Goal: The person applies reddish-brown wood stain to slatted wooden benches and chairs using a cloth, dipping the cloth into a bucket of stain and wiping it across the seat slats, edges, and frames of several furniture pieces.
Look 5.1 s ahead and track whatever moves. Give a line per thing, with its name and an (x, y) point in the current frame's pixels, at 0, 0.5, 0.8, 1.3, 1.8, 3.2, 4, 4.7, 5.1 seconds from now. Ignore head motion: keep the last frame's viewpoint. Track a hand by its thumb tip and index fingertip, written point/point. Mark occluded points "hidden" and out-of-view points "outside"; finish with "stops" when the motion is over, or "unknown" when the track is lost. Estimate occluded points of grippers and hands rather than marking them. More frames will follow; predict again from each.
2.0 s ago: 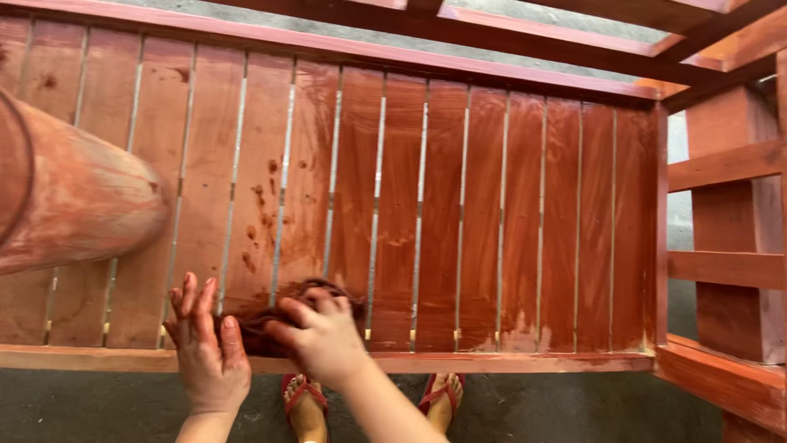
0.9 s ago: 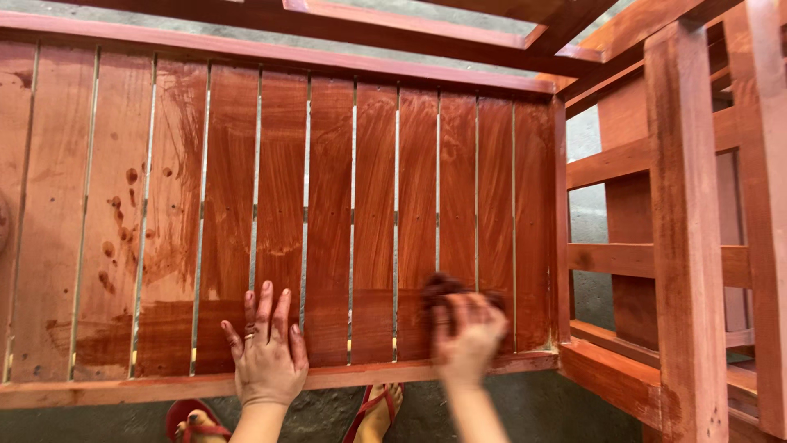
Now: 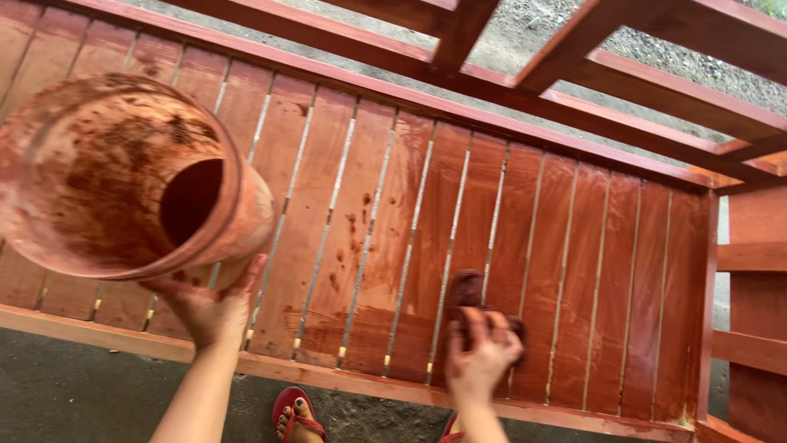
stain-soaked dark red cloth: (482, 317) (319, 306) (360, 159) (321, 317) (393, 346) (372, 147) (379, 131) (360, 278) (365, 166)
plastic bucket of wood stain: (141, 182) (115, 141) (86, 134) stops
left hand: (260, 264)/(129, 256) (207, 237)/(173, 205) (235, 290)/(171, 265) (259, 312)/(250, 282) (293, 323)/(289, 281) (292, 327)/(290, 295) (291, 331)/(291, 300) (292, 328)/(278, 296) (209, 315)/(166, 286)
right hand: (455, 324)/(466, 311) (316, 334)/(303, 311) (339, 169)/(348, 151) (290, 363)/(278, 333) (375, 385)/(369, 359) (354, 160)/(357, 138) (358, 142)/(362, 122) (342, 308)/(332, 274) (344, 188)/(348, 160)

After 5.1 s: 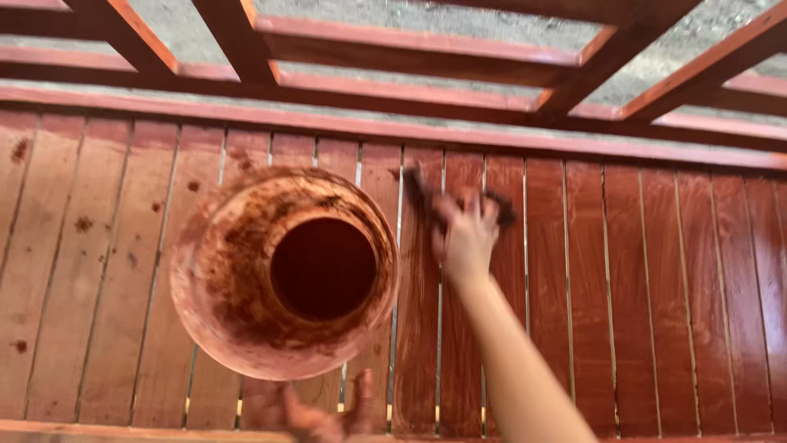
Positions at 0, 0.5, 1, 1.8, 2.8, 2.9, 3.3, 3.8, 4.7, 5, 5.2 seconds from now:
stain-soaked dark red cloth: (455, 206) (449, 332) (366, 339) (379, 198) (439, 169) (451, 171) (351, 156) (422, 162) (327, 200) (312, 167) (322, 322)
plastic bucket of wood stain: (288, 271) (315, 267) (553, 177) (582, 244) stops
left hand: (344, 387)/(303, 366) (304, 344)/(275, 333) (516, 262)/(511, 237) (467, 273)/(442, 212) (270, 286)/(253, 252) (273, 286)/(256, 253) (276, 284)/(258, 250) (274, 285)/(258, 249) (267, 274)/(257, 240) (275, 271)/(266, 237) (250, 295)/(241, 259)
right hand: (436, 230)/(436, 202) (402, 324)/(389, 308) (373, 356)/(380, 315) (360, 206)/(382, 168) (433, 181)/(462, 158) (445, 178)/(481, 160) (341, 185)/(358, 152) (401, 158)/(425, 156) (319, 214)/(333, 195) (302, 187)/(306, 149) (311, 350)/(313, 328)

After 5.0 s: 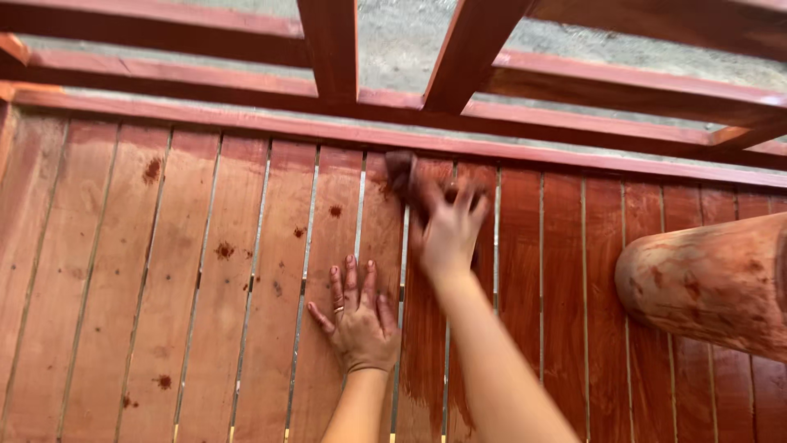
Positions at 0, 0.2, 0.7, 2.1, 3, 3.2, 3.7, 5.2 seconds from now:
stain-soaked dark red cloth: (424, 191) (421, 347) (431, 184) (483, 400) (498, 402) (446, 399) (156, 372) (319, 200)
left hand: (378, 295)/(368, 261) (358, 321)/(348, 284) (373, 333)/(359, 293) (381, 385)/(363, 348) (392, 394)/(375, 355) (330, 419)/(321, 375) (38, 407)/(55, 359) (246, 291)/(239, 251)
right hand: (411, 210)/(420, 174) (410, 376)/(414, 354) (428, 194)/(440, 172) (438, 440)/(453, 391) (474, 429)/(490, 404) (405, 427)/(418, 406) (88, 408)/(91, 375) (285, 231)/(304, 202)

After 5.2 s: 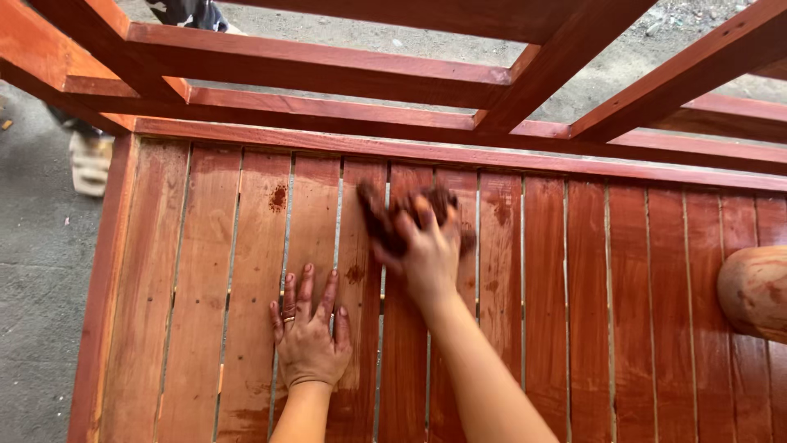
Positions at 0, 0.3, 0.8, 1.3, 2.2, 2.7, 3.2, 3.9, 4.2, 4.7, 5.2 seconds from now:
stain-soaked dark red cloth: (412, 218) (455, 397) (462, 201) (489, 319) (539, 279) (482, 201) (373, 184) (345, 176) (351, 286) (354, 189) (373, 423)
left hand: (341, 308)/(334, 269) (341, 313)/(332, 273) (337, 313)/(327, 274) (335, 316)/(326, 277) (338, 316)/(327, 278) (347, 316)/(334, 276) (344, 309)/(335, 270) (230, 310)/(209, 266) (254, 319)/(242, 277) (256, 323)/(245, 282) (265, 319)/(258, 284)
right hand: (377, 248)/(397, 220) (427, 418)/(436, 398) (424, 213)/(448, 185) (464, 325)/(478, 304) (530, 288)/(539, 273) (444, 181)/(461, 172) (360, 195)/(361, 167) (305, 159)/(324, 150) (321, 306)/(330, 285) (329, 200)/(350, 172) outside

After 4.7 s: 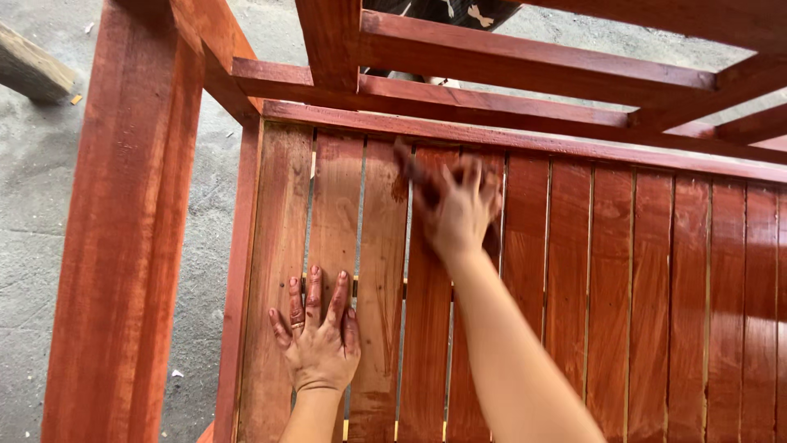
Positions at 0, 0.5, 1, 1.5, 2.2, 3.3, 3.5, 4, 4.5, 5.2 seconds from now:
stain-soaked dark red cloth: (443, 185) (450, 411) (485, 171) (466, 386) (549, 396) (422, 179) (360, 145) (528, 156) (372, 146) (373, 139)
left hand: (350, 312)/(341, 272) (357, 309)/(352, 275) (355, 307)/(350, 271) (356, 305)/(350, 270) (356, 307)/(350, 271) (299, 302)/(262, 275) (286, 296)/(268, 271) (308, 296)/(295, 288) (315, 298)/(296, 283) (297, 299)/(290, 283)
right hand: (417, 194)/(439, 167) outside (474, 185)/(486, 165) (446, 429)/(440, 400) (540, 422)/(541, 392) (398, 180)/(415, 149) (315, 148)/(340, 112) (522, 172)/(533, 158) (317, 158)/(300, 116) (342, 150)/(323, 121)

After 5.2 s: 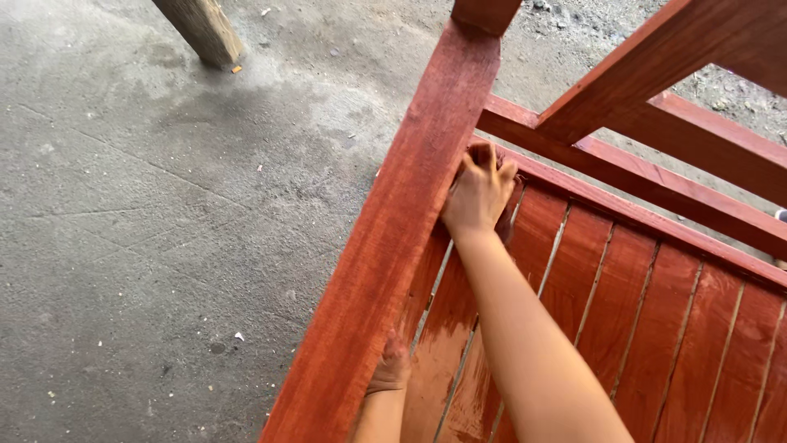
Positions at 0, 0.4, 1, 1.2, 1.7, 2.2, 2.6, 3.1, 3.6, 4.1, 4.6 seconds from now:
stain-soaked dark red cloth: (498, 185) (487, 194) (387, 383) (386, 381) (477, 426) (374, 378) (397, 336) (426, 398) (477, 215) (403, 284) (474, 279)
left hand: (377, 310)/(373, 293) (371, 304)/(364, 286) (345, 369)/(333, 341) (333, 390)/(325, 358) (330, 435)/(320, 429) (336, 425)/(323, 421) (343, 419)/(332, 420) (376, 437)/(367, 421) (384, 399)/(348, 357) (380, 405)/(334, 364) (373, 390)/(341, 348)
right hand: (463, 185)/(456, 155) (436, 192)/(434, 174) (347, 442)/(338, 394) outside/(337, 401) outside (337, 429)/(337, 403) (365, 360)/(359, 333) (406, 437)/(393, 415) (452, 227)/(454, 208) (421, 303)/(386, 294) (445, 310)/(443, 287)

